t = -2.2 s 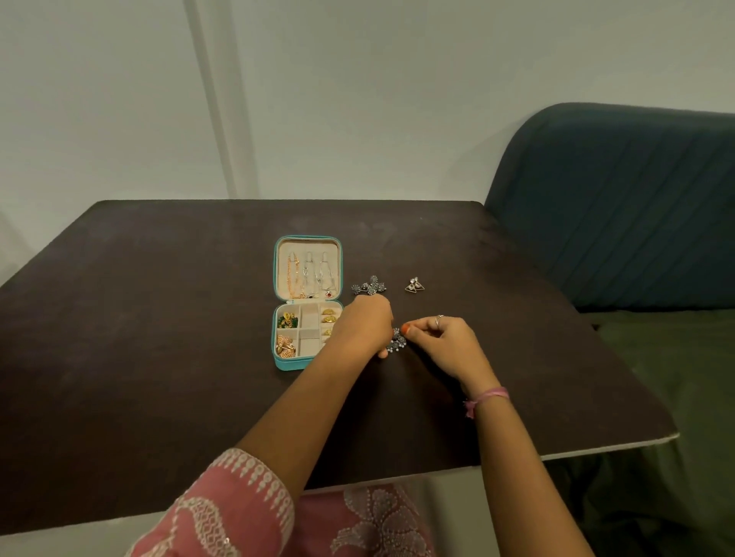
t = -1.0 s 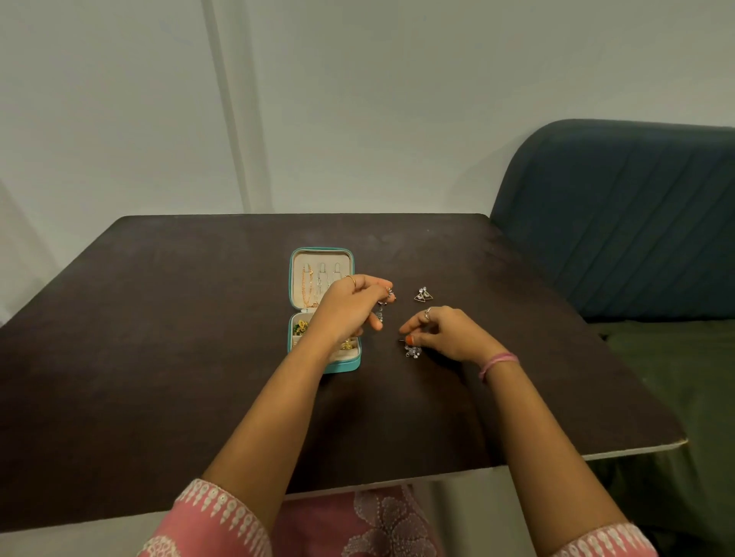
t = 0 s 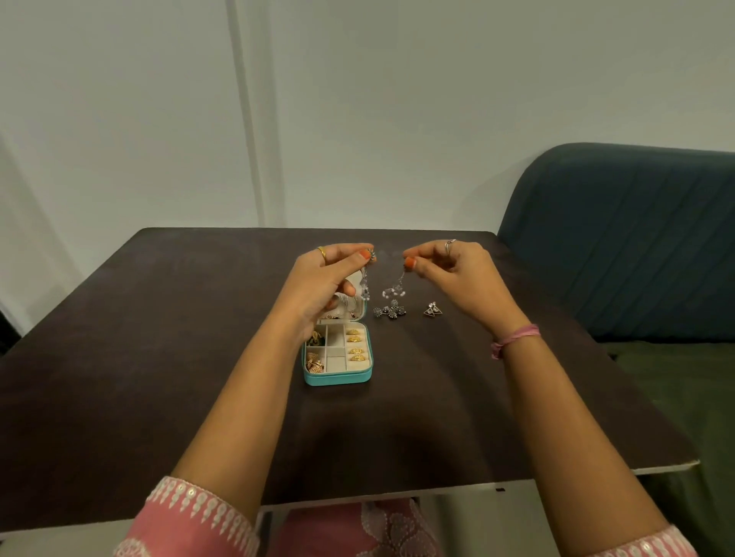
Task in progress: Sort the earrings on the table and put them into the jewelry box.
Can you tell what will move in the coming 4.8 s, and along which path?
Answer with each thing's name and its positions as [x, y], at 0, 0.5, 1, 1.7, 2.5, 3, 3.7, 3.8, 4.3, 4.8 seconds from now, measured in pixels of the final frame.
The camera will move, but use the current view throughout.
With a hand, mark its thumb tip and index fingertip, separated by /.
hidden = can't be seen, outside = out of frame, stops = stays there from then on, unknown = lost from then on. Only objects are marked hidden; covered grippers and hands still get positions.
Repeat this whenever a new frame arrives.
crystal cluster drop earring: [364, 286] [345, 293] [336, 336] [333, 334] hidden hidden hidden hidden hidden hidden
crystal cluster drop earring: [394, 291] [379, 301] [377, 301] [340, 315] [333, 336] hidden hidden hidden hidden hidden
left hand: [367, 254]/[373, 247] [343, 266]/[349, 261] [336, 308]/[337, 303] [308, 302]/[312, 299] [280, 306]/[285, 302] [279, 306]/[283, 302] [278, 308]/[282, 302] [281, 307]/[287, 302] [394, 301]/[403, 298] [426, 300]/[418, 297]
right hand: [411, 260]/[404, 255] [386, 267]/[380, 266] [380, 270]/[375, 268] [345, 292]/[340, 288] [330, 324]/[329, 322] [338, 316]/[336, 314] [390, 298]/[384, 294] [414, 294]/[409, 290] [455, 299]/[452, 293] [439, 299]/[433, 295]

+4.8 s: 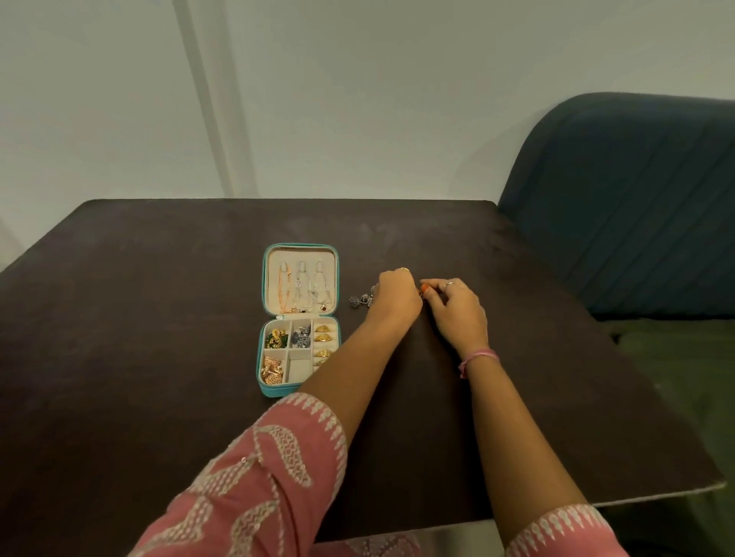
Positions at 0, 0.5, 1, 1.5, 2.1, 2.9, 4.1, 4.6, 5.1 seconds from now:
small triangular earring: hidden hidden hidden [339, 335] [299, 368] [304, 373] stops
small triangular earring: [419, 296] [418, 294] [418, 291] [371, 326] [377, 333] [369, 339] [294, 372] stops
left hand: [412, 287]/[404, 282] [410, 290]/[410, 288] [413, 292]/[413, 288] [336, 324]/[344, 311] [295, 353]/[305, 350] [289, 325]/[289, 324] [237, 317]/[237, 310] [280, 287]/[278, 285] [361, 264]/[369, 263]
right hand: [428, 285]/[421, 280] [427, 294]/[418, 292] [423, 297]/[416, 285] [377, 320]/[372, 303] [385, 326]/[381, 310] [375, 330]/[370, 315] [308, 344]/[304, 341] [398, 298]/[398, 293] [377, 283]/[377, 284]

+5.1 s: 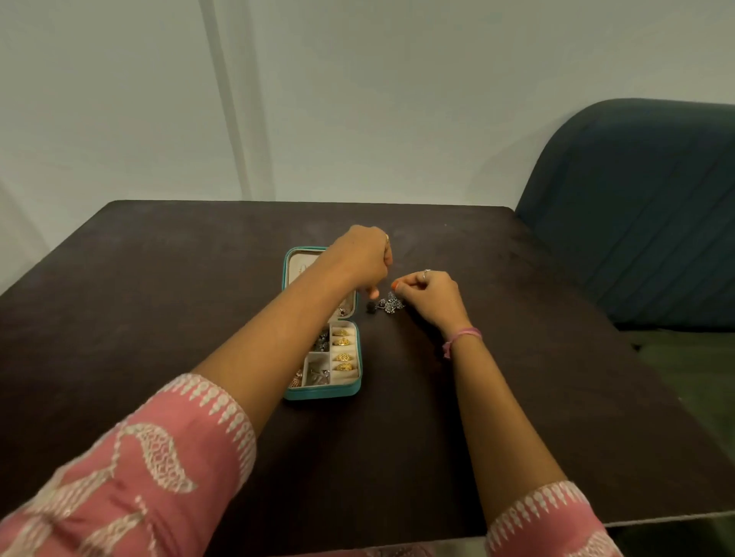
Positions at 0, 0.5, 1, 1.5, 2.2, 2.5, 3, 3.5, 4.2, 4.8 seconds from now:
dark silver dangling earring: [393, 301] [403, 287] [441, 261] [451, 265] [438, 272] [441, 275] [409, 290] [370, 309] [345, 322] [312, 366]
dark silver dangling earring: [378, 306] [378, 306] [386, 308] [386, 305] [400, 266] [388, 268] [375, 274] [326, 355] [315, 369] hidden
left hand: [380, 268]/[389, 267] [384, 258]/[390, 259] [381, 305]/[388, 290] [383, 289]/[386, 282] [402, 251]/[419, 232] [394, 239]/[412, 222] [376, 255]/[387, 229] [324, 326]/[334, 308] [310, 347]/[321, 337] [247, 320]/[247, 310]
right hand: [395, 287]/[395, 288] [413, 273]/[408, 269] [458, 242]/[454, 235] [462, 241]/[458, 234] [456, 247]/[453, 237] [462, 245]/[455, 233] [431, 257]/[423, 245] [386, 274]/[381, 262] [360, 290]/[353, 277] [316, 337]/[307, 330]

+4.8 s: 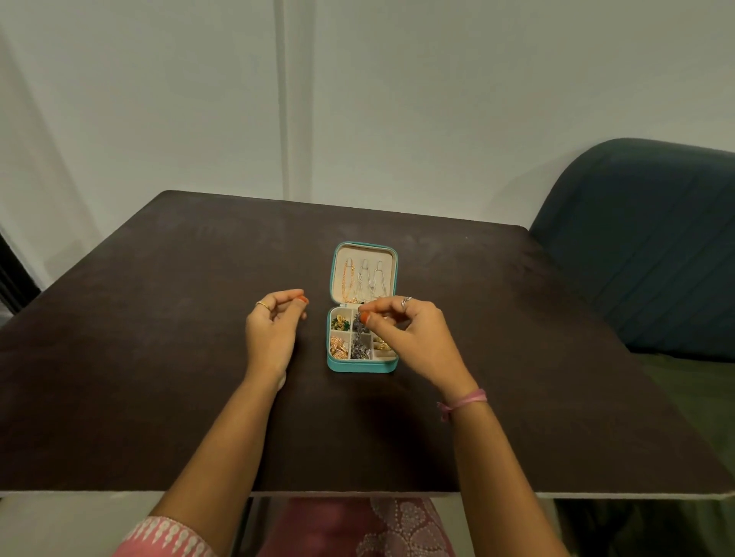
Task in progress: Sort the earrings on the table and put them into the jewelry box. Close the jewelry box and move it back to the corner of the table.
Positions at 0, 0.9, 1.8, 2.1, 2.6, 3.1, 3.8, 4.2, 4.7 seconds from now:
left hand: [301, 300]/[302, 291] [304, 301]/[303, 289] [324, 277]/[334, 272] [322, 272]/[336, 265] [316, 265]/[327, 266] [331, 277]/[334, 285] [339, 292]/[350, 279] [326, 296]/[354, 280] [334, 293]/[353, 299]
right hand: [367, 316]/[360, 310] [404, 302]/[399, 290] [417, 278]/[396, 272] [417, 278]/[395, 269] [417, 269]/[402, 280] [413, 283]/[402, 288] [390, 305]/[381, 287] [371, 332]/[374, 288] [372, 342]/[377, 291]

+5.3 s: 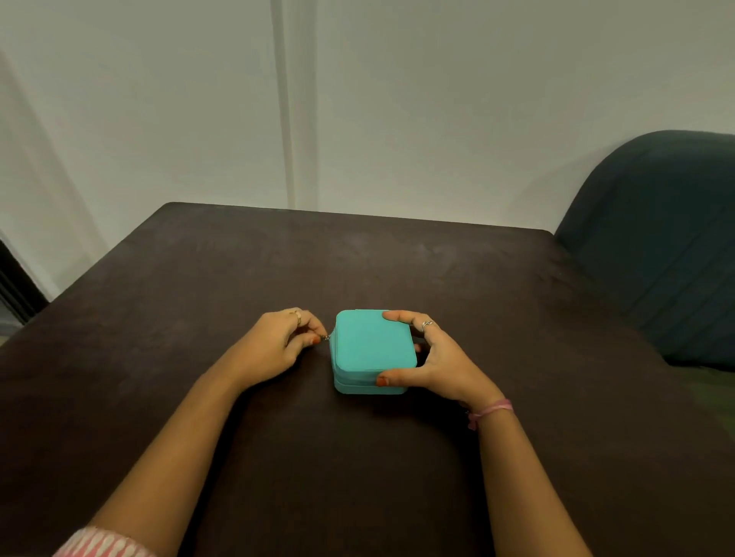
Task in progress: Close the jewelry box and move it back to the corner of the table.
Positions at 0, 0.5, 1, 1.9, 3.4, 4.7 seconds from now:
teal jewelry box: [373, 350] [375, 350] [375, 348] [376, 348] [364, 347] [99, 287]
left hand: [314, 334]/[329, 334] [355, 399]/[366, 388] [345, 324]/[331, 304] [355, 337]/[334, 304] [338, 359]/[324, 328] [64, 311]/[76, 287]
right hand: [378, 379]/[384, 317] [376, 377]/[385, 316] [391, 379]/[423, 369] [430, 363]/[429, 368] [405, 392]/[404, 337] [133, 334]/[141, 282]

